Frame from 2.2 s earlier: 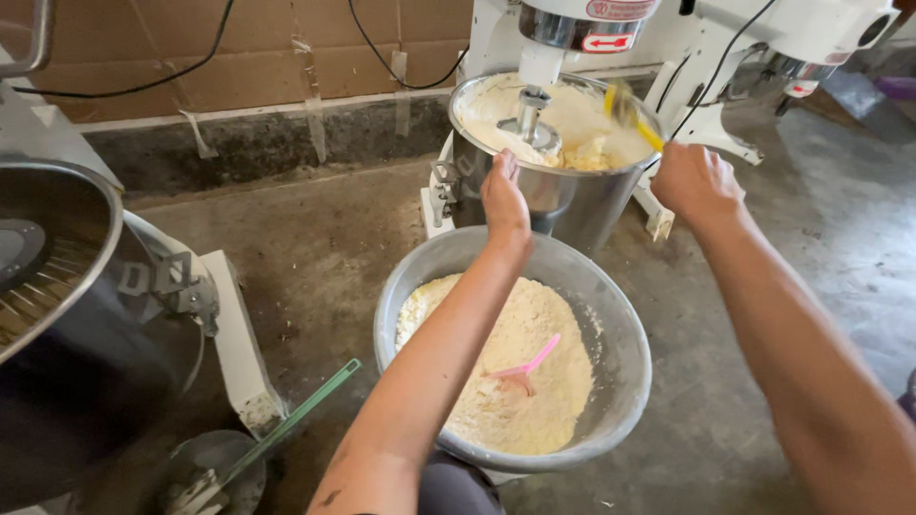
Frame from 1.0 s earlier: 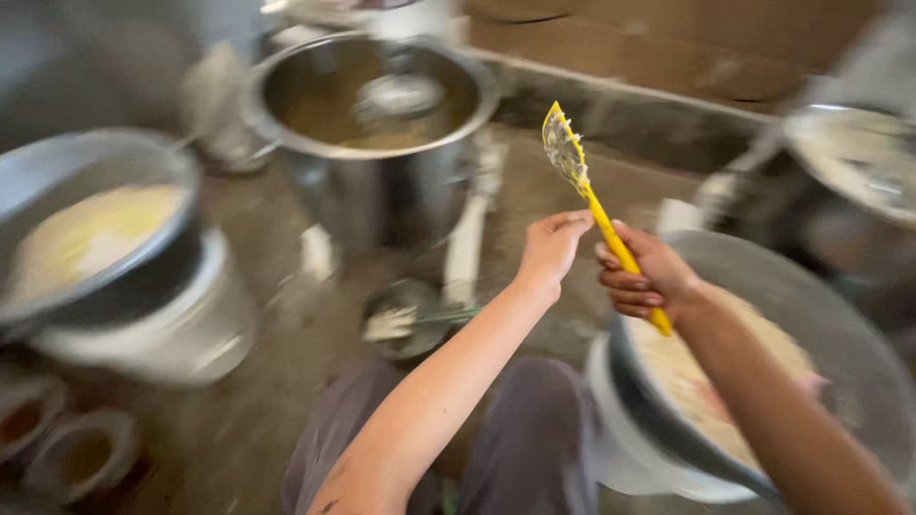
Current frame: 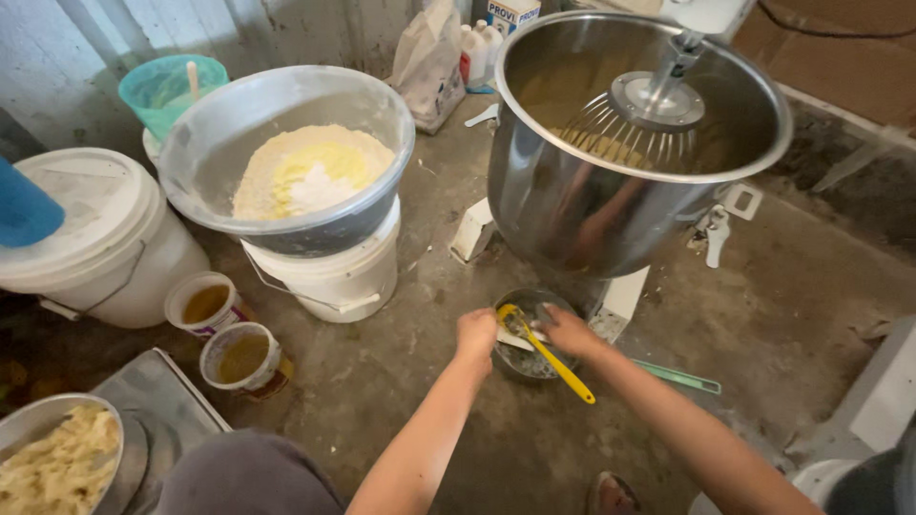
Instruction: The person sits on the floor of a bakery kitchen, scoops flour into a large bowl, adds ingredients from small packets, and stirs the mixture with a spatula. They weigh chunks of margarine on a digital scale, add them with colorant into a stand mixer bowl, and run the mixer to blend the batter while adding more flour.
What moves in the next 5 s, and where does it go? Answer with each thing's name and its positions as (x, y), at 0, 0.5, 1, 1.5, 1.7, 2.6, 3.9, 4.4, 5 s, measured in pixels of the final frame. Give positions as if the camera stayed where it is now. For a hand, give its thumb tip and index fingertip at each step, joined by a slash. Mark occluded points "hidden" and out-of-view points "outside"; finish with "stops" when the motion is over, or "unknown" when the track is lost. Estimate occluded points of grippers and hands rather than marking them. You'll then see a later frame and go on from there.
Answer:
small orange colorant squeeze bottle: hidden hidden hidden hidden hidden hidden (91, 357) (419, 240) (776, 297)
small white bottle cap: hidden hidden hidden hidden hidden hidden (16, 340) (426, 192) (912, 270)
left hand: (496, 313)/(507, 314) (390, 295)/(398, 290) outside outside outside outside (23, 362)/(92, 352) (392, 219)/(427, 238) (745, 261)/(800, 290)
right hand: (530, 321)/(541, 300) (402, 283)/(394, 283) outside outside outside outside outside/(2, 325) (419, 219)/(411, 201) (903, 279)/(886, 255)

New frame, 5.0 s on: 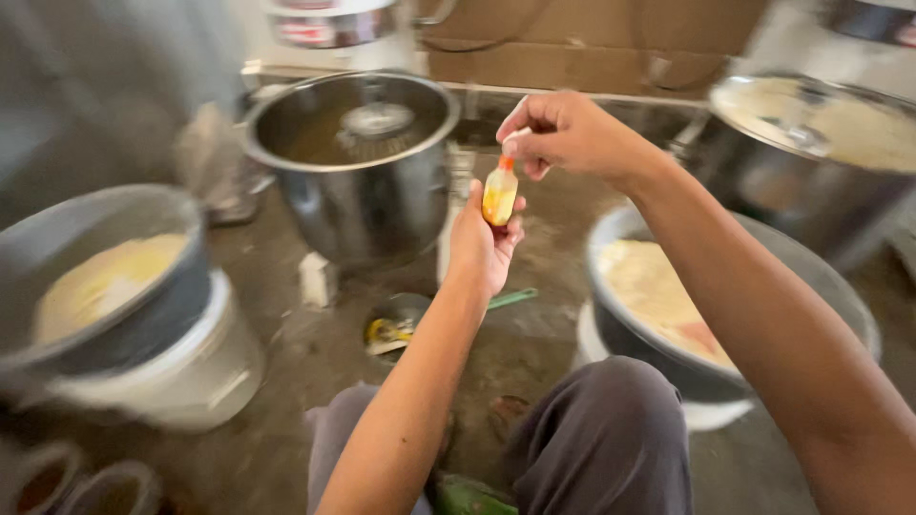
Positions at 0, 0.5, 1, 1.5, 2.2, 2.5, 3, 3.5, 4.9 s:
small orange colorant squeeze bottle: (499, 193) (734, 149) (827, 145) (877, 138) (875, 135) (876, 137) (878, 137) (883, 139) outside
small white bottle cap: (515, 137) (756, 138) outside outside outside outside outside outside hidden
left hand: (473, 181)/(506, 182) (716, 148)/(721, 155) (852, 153)/(824, 142) (901, 144)/(856, 139) (894, 138)/(858, 138) (892, 140)/(858, 140) (881, 139)/(858, 139) (898, 143)/(872, 135) (889, 130)/(904, 104)
right hand: (511, 142)/(506, 137) (837, 97)/(833, 95) outside outside outside outside outside outside outside

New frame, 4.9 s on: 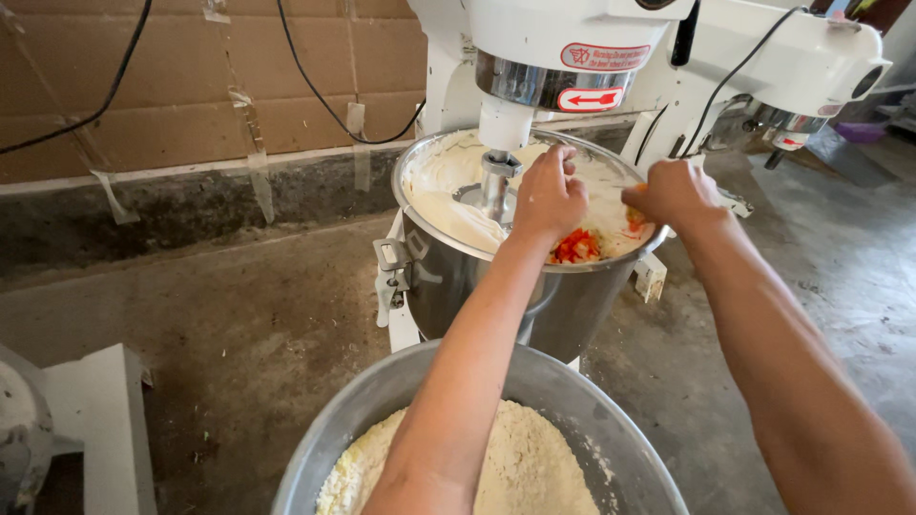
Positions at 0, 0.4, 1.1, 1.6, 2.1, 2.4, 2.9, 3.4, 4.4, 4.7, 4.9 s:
small orange colorant squeeze bottle: (637, 209) (689, 128) (802, 46) (615, 169) (615, 180) (639, 215) (626, 206) (598, 174) hidden hidden hidden
left hand: (569, 180)/(570, 151) (566, 181)/(565, 155) (564, 180)/(560, 155) (567, 183)/(564, 155) (571, 180)/(568, 155) (571, 182)/(567, 156) (569, 182)/(567, 155) (549, 207)/(536, 179) unknown
right hand: (618, 192)/(651, 186) (713, 124)/(691, 145) (816, 68)/(771, 87) (628, 142)/(640, 158) (621, 155)/(637, 170) (628, 200)/(658, 194) (632, 181)/(654, 184) (620, 172)/(591, 191) unknown

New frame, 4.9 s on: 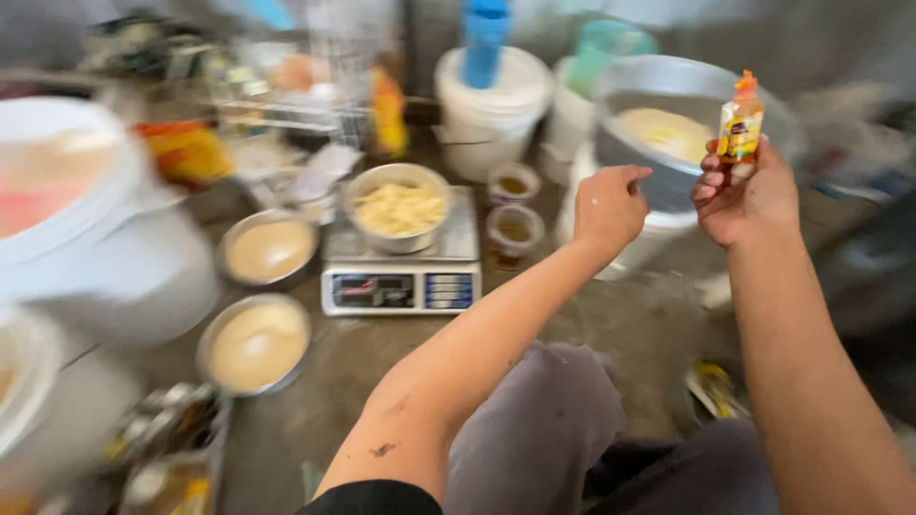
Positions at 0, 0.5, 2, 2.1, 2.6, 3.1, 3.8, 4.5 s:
small orange colorant squeeze bottle: (740, 126) (410, 74) outside outside outside outside outside outside
left hand: (635, 187)/(644, 174) (361, 152)/(344, 130) outside outside outside outside outside outside
right hand: (763, 137)/(715, 144) (419, 69)/(392, 90) outside outside outside outside outside outside

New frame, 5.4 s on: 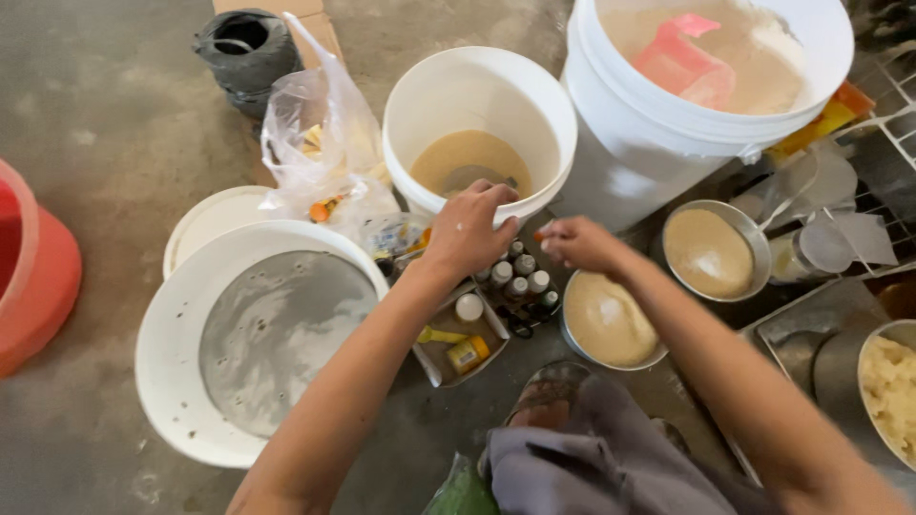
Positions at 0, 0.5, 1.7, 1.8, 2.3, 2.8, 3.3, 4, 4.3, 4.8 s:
left hand: (514, 220)/(512, 202) (512, 214)/(512, 200) (849, 176)/(853, 123) (885, 158)/(895, 106) (909, 77)/outside outside outside outside outside outside
right hand: (545, 244)/(535, 240) (502, 294)/(494, 279) (805, 217)/(823, 185) (846, 200)/(870, 174) (859, 52)/outside outside outside outside outside outside

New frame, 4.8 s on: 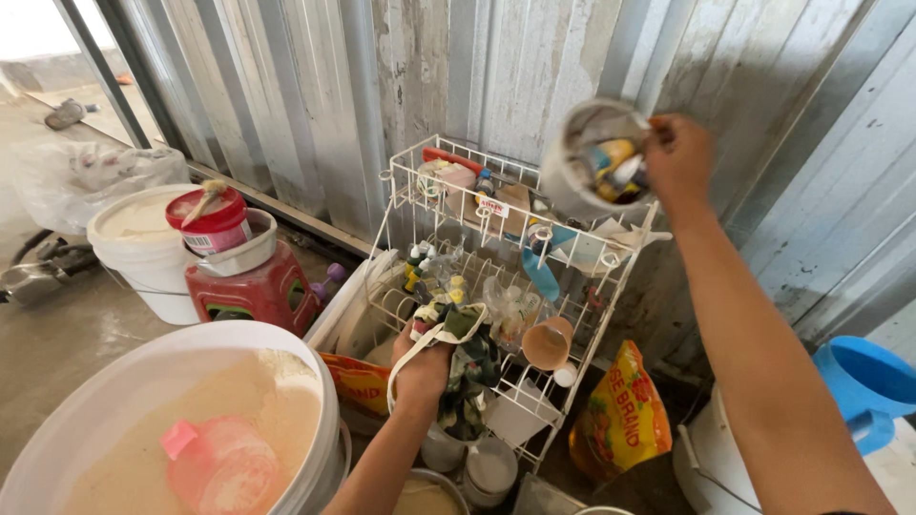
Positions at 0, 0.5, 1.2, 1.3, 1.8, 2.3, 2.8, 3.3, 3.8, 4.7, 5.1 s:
camouflage cloth with white straps: (461, 365) (470, 370) (447, 384) (430, 390) (391, 415) (387, 419) (384, 428) (387, 427) (395, 412) (504, 343) hidden
round metal tin of small bottles: (601, 160) (570, 216) (612, 165) (601, 194) (605, 190) (568, 230) stops
small clear bottle with yellow cap: hidden hidden hidden hidden hidden hidden hidden (470, 259) (421, 308) stops
left hand: (451, 323)/(447, 317) (469, 337)/(461, 323) (449, 344)/(437, 330) (430, 345)/(421, 339) (385, 376)/(381, 367) (395, 387)/(387, 376) (404, 399)/(400, 386) (416, 405)/(407, 394) (401, 397)/(396, 382) (451, 402)/(423, 366) (438, 408)/(405, 361)
right hand: (643, 127)/(646, 115) (619, 171)/(623, 162) (674, 134)/(676, 122) (651, 170)/(657, 153) (653, 179)/(668, 184) (621, 202)/(643, 202) (460, 316)/(438, 282) (483, 264)/(492, 241) (439, 348)/(427, 341) (520, 273)/(514, 265) unknown

